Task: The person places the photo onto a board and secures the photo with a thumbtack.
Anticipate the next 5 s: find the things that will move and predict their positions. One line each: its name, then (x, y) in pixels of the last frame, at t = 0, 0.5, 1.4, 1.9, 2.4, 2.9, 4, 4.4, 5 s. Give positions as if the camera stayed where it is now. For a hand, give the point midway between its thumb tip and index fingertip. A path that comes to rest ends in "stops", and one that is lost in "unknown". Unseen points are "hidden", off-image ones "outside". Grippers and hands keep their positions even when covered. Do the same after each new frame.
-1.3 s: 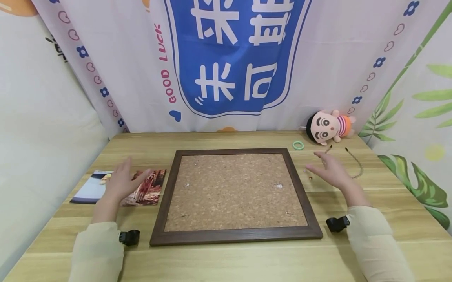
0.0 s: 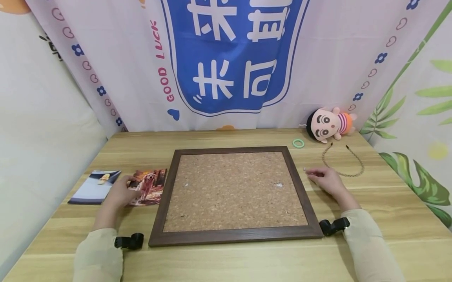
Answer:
dog photo: (147, 187) (146, 187) (142, 173) (172, 157) (208, 154) (234, 155) (268, 165) (271, 168) (270, 168)
pink thumbtack: (309, 175) (308, 176) (310, 172) (307, 161) (293, 150) (281, 143) (280, 140) (278, 143) (269, 152)
left hand: (134, 186) (133, 186) (126, 169) (155, 155) (192, 150) (218, 151) (252, 161) (254, 165) (253, 166)
right hand: (300, 172) (302, 176) (306, 171) (300, 160) (287, 150) (276, 142) (275, 140) (272, 143) (263, 150)

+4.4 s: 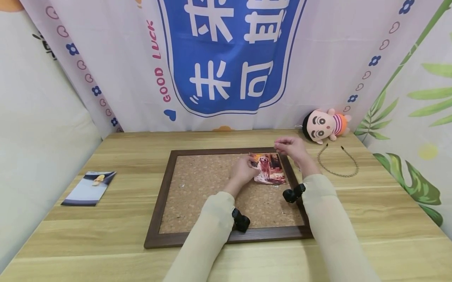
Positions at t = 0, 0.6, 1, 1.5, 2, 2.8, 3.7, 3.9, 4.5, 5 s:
pink thumbtack: (275, 144) (265, 153) stops
right hand: (268, 144) (259, 151) (257, 153) (256, 153) (256, 154) (256, 156) (257, 155) (255, 154) (260, 139) (286, 139)

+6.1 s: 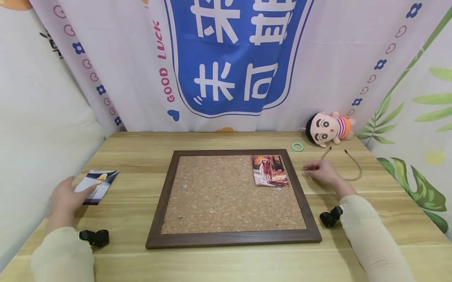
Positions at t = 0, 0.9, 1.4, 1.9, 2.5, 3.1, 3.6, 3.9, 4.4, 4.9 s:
blue photo with yellow figure: (95, 186) (99, 189) (116, 177) (133, 166) (174, 157) (190, 166) (192, 171) stops
pale thumbtack: (304, 172) (305, 172) (304, 163) (296, 154) (250, 144) (212, 164) (205, 173) (205, 173) (205, 173) (205, 169)
left hand: (79, 181) (83, 190) unknown
right hand: (297, 170) (298, 171) (299, 162) (290, 152) (244, 145) (206, 165) (200, 173) (199, 175) (199, 175) (199, 169)

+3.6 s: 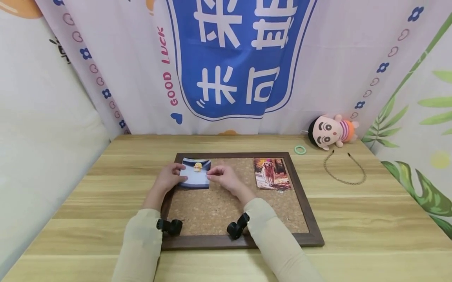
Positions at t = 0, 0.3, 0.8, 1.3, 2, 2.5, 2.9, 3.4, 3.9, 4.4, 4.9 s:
pale thumbtack: (207, 175) (207, 175) (207, 175) (207, 171) (199, 160) stops
left hand: (180, 172) (180, 173) (182, 173) (193, 175) unknown
right hand: (202, 175) (201, 177) (201, 177) (202, 171) (194, 159) stops

